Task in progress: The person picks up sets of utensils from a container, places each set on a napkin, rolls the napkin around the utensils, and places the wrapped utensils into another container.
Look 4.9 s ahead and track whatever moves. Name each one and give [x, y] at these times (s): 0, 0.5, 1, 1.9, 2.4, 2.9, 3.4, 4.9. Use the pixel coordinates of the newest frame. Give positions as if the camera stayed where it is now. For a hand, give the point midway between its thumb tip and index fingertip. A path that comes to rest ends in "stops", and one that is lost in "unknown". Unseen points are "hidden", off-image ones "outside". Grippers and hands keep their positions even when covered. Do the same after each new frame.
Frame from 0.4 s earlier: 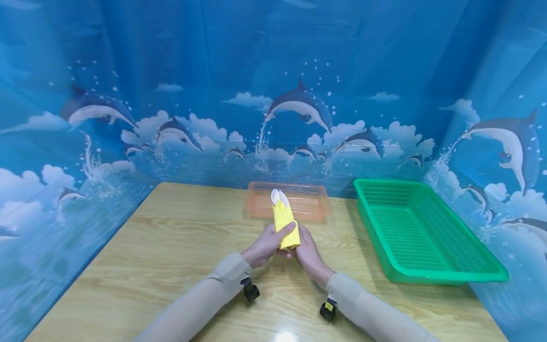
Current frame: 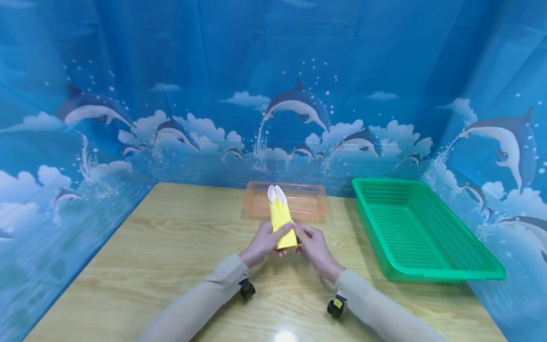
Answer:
white utensils wrapped in yellow napkin: [282, 219] [285, 219] [287, 220] [285, 218] [282, 215] [282, 214] [280, 215] [294, 213]
right hand: [291, 230] [291, 221] [292, 211] [291, 216] [291, 222] [290, 224] [290, 228] [293, 229]

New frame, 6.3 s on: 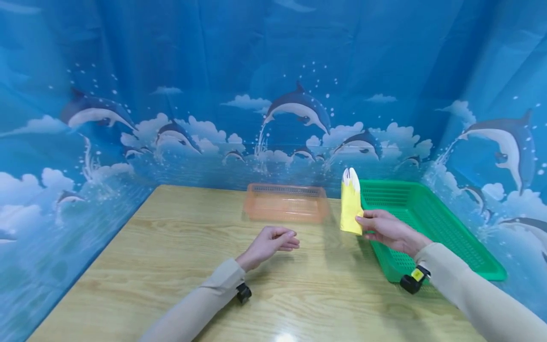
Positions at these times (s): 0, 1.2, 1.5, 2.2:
white utensils wrapped in yellow napkin: [351, 202] [397, 237] [396, 247] [391, 252]
left hand: [296, 235] [280, 235] stops
right hand: [353, 219] [409, 249] [406, 257] [407, 265]

